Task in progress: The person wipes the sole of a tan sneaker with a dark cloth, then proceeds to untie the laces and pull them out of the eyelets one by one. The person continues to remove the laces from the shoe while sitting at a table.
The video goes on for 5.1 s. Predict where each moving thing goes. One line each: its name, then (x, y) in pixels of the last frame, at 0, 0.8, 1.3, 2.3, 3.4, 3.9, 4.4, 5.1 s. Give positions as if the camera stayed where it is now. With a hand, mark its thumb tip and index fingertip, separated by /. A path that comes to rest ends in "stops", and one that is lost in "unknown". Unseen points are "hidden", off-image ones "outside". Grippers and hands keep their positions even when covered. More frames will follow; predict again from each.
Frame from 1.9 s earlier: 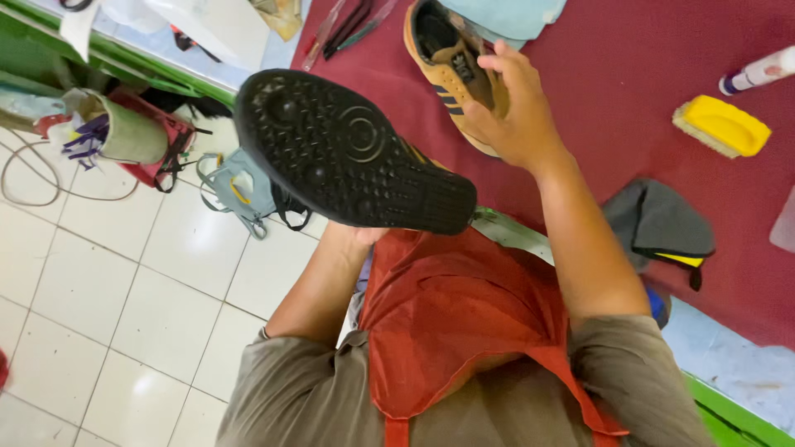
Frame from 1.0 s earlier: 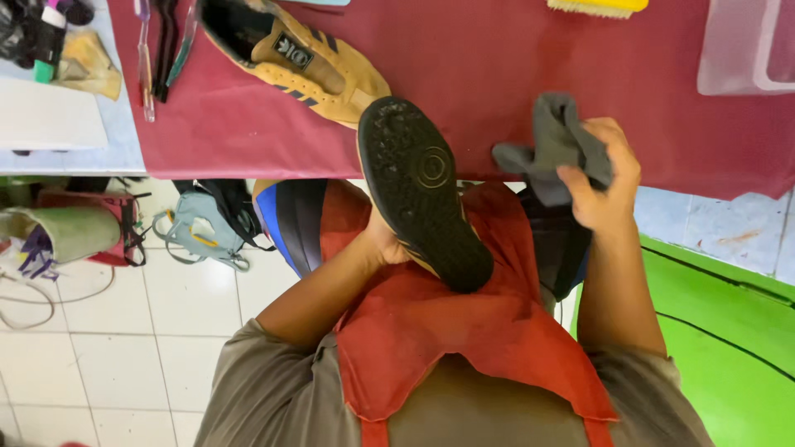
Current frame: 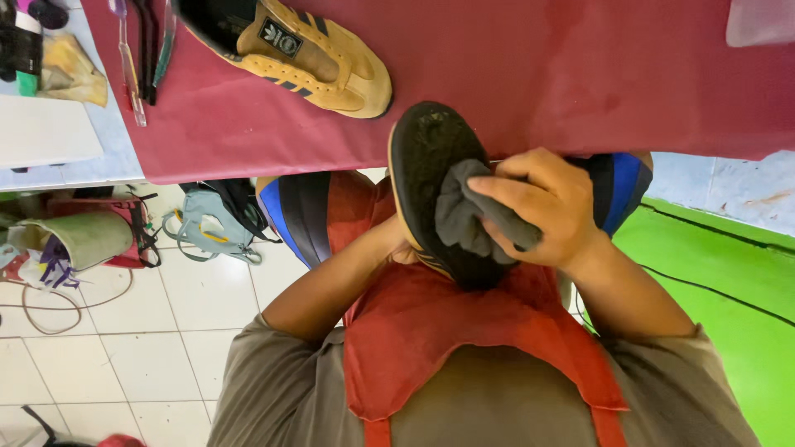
tan sneaker with black stripes: (441, 192) (446, 202) (466, 217) (459, 222) (425, 188) (439, 185) (474, 226) (465, 78)
dark gray and yellow cloth: (478, 211) (516, 221) (508, 126) (513, 152) (517, 248) (507, 228) (548, 155) (607, 52)
left hand: (381, 201)/(377, 191) (479, 183)/(449, 172) (481, 250)/(490, 248) (452, 209)/(462, 225) (443, 214)/(464, 231) (454, 227)/(473, 248) (462, 227)/(473, 224) (446, 134)/(443, 127)
right hand: (482, 212)/(468, 186) (519, 216)/(504, 189) (509, 111)/(513, 89) (521, 158)/(531, 121) (529, 263)/(525, 245) (524, 233)/(538, 227) unknown

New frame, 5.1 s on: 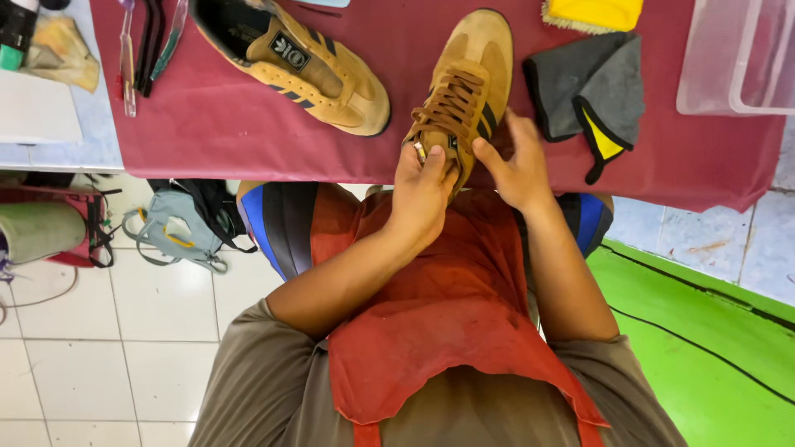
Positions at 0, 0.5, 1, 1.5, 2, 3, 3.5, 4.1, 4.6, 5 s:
tan sneaker with black stripes: (466, 99) (450, 115) (452, 114) (450, 118) (451, 120) (471, 131) (498, 141) (496, 146) (489, 151) (490, 153)
brown shoelace: (452, 102) (449, 111) (450, 111) (451, 115) (449, 112) (476, 125) (469, 152) (498, 162) (483, 180) (499, 169)
left hand: (444, 148)/(441, 142) (452, 173)/(456, 160) (432, 167)/(424, 160) (432, 152)/(430, 145) (423, 145)/(425, 146) (433, 152)/(442, 145) (460, 189)/(463, 180) (455, 193)/(474, 182) (460, 200)/(475, 191) (458, 201)/(474, 187)
right hand: (473, 145)/(502, 110) (471, 168)/(483, 137) (464, 165)/(467, 146) (455, 171)/(459, 163) (475, 155)/(477, 139) (487, 179)/(486, 182) (471, 167)/(468, 160) (513, 149)/(508, 153) (497, 166)/(499, 168) (524, 153)/(524, 145)

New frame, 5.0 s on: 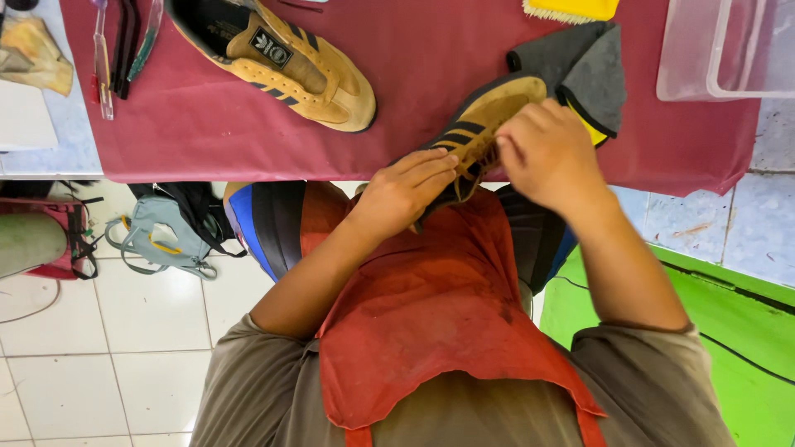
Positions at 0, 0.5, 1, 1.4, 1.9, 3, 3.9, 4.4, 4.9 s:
tan sneaker with black stripes: (472, 143) (467, 149) (445, 128) (446, 131) (483, 107) (459, 122) (443, 135) (435, 137) (429, 142)
tan sneaker without laces: (278, 60) (278, 60) (278, 60) (278, 60) (278, 60) (241, 66) (249, 78) stops
brown shoelace: (482, 159) (485, 165) (448, 127) (443, 128) (482, 113) (467, 103) (450, 129) (444, 132) (444, 134)
left hand: (442, 191)/(458, 177) (450, 193)/(461, 185) (415, 170)/(416, 164) (429, 180)/(430, 172) (466, 184)/(455, 163) (291, 178)/(269, 129) (445, 164)/(446, 148) (437, 161)/(442, 146) (429, 170)/(427, 167)
right hand: (506, 142)/(506, 134) (500, 132)/(504, 144) (469, 208)/(460, 193) (464, 151)/(463, 149) (493, 153)/(485, 161) (472, 142)/(475, 136) (451, 155)/(454, 158) (450, 162)/(452, 164) (450, 170)/(453, 173)

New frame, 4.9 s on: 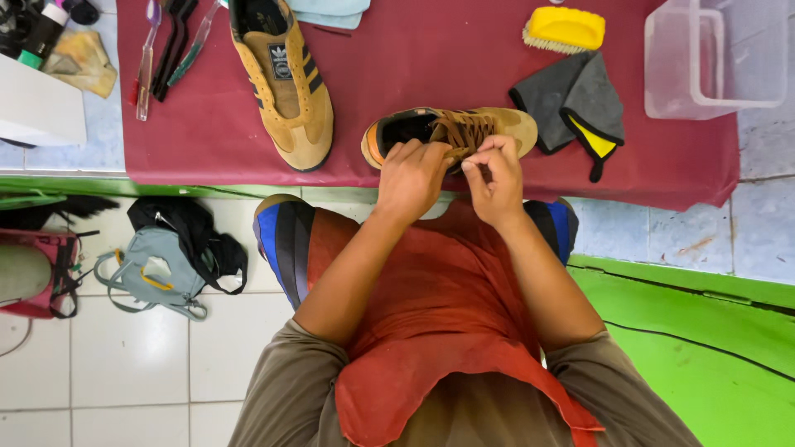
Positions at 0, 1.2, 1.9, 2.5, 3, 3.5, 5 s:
brown shoelace: (462, 132) (465, 144) (473, 142) (468, 143) (485, 152) (472, 141) (479, 121)
left hand: (449, 163)/(447, 161) (450, 172)/(456, 171) (461, 152)/(454, 159) (460, 156)/(453, 158) (459, 154)/(447, 161) (457, 156)/(450, 161) (450, 153)/(441, 153)
right hand: (468, 166)/(471, 169) (481, 151)/(475, 147) (476, 164)/(474, 172) (473, 178)/(473, 165) (529, 206)/(528, 208) (478, 162)/(484, 177) (585, 147)/(580, 156)

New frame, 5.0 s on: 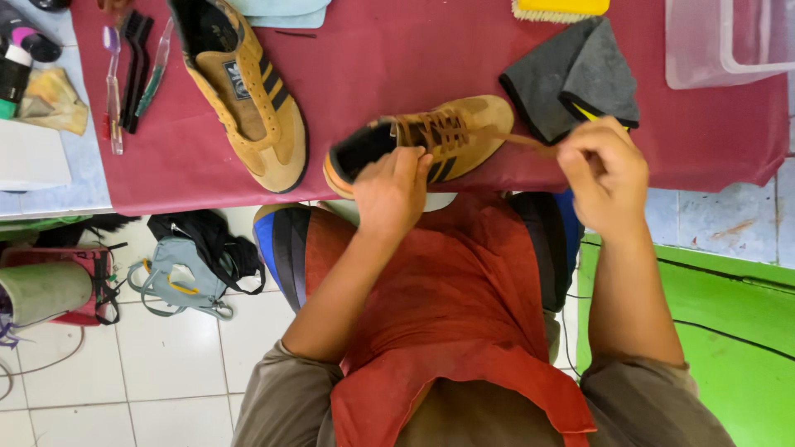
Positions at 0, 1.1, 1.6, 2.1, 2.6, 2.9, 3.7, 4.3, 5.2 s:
tan sneaker with black stripes: (420, 144) (433, 159) (466, 158) (468, 137) (466, 128) (471, 130) (478, 127) stops
brown shoelace: (453, 129) (434, 136) (458, 166) (457, 164) (456, 156) (456, 163) (469, 164) stops
left hand: (428, 165)/(419, 164) (409, 160)/(412, 144) (451, 206)/(447, 183) (469, 225)/(445, 174) (469, 226)/(461, 179) (467, 225)/(462, 181) (461, 217)/(464, 152) stops
right hand: (575, 153)/(571, 162) (452, 204)/(465, 174) (472, 113)/(465, 123) (484, 181)/(483, 174) (473, 175)/(487, 168) (475, 184)/(470, 186) (482, 187)/(496, 194) (485, 176)/(487, 179) (488, 186)/(491, 206)

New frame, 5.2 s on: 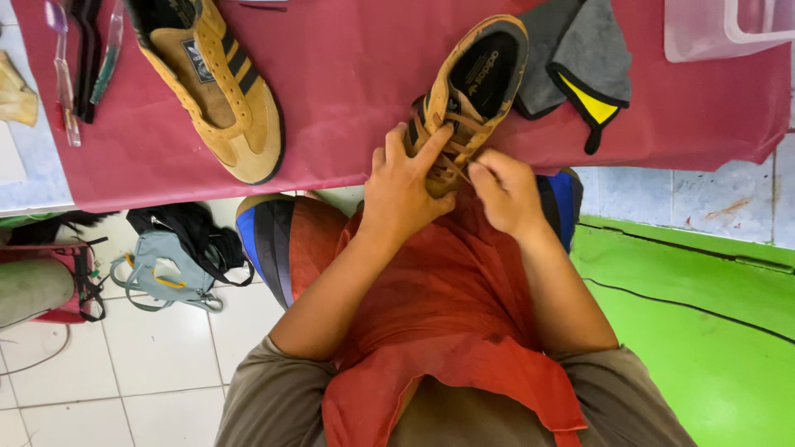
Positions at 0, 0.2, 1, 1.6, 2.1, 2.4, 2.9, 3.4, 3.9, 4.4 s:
tan sneaker with black stripes: (467, 106) (468, 107) (469, 111) (469, 108) (469, 110) (467, 109) (466, 113) (445, 132) (460, 112) (457, 122)
brown shoelace: (457, 151) (466, 161) (466, 165) (456, 158) (459, 155) (455, 157) (459, 160) (433, 141) (433, 130) (436, 143)
left hand: (451, 208)/(449, 134) (452, 206)/(450, 135) (449, 207)/(449, 136) (447, 210)/(450, 137) (447, 209)/(451, 136) (447, 207)/(449, 135) (451, 197)/(432, 128) (447, 211)/(407, 147) (430, 188)/(424, 137) (420, 160)/(430, 122)
right hand: (478, 173)/(481, 194) (512, 213)/(518, 233) (510, 221)/(526, 238) (483, 190)/(494, 201) (478, 178)/(487, 168) (480, 177)/(495, 196) (532, 184)/(531, 201) (482, 78)/(483, 48) (429, 161)/(438, 163) (433, 183)/(449, 182)

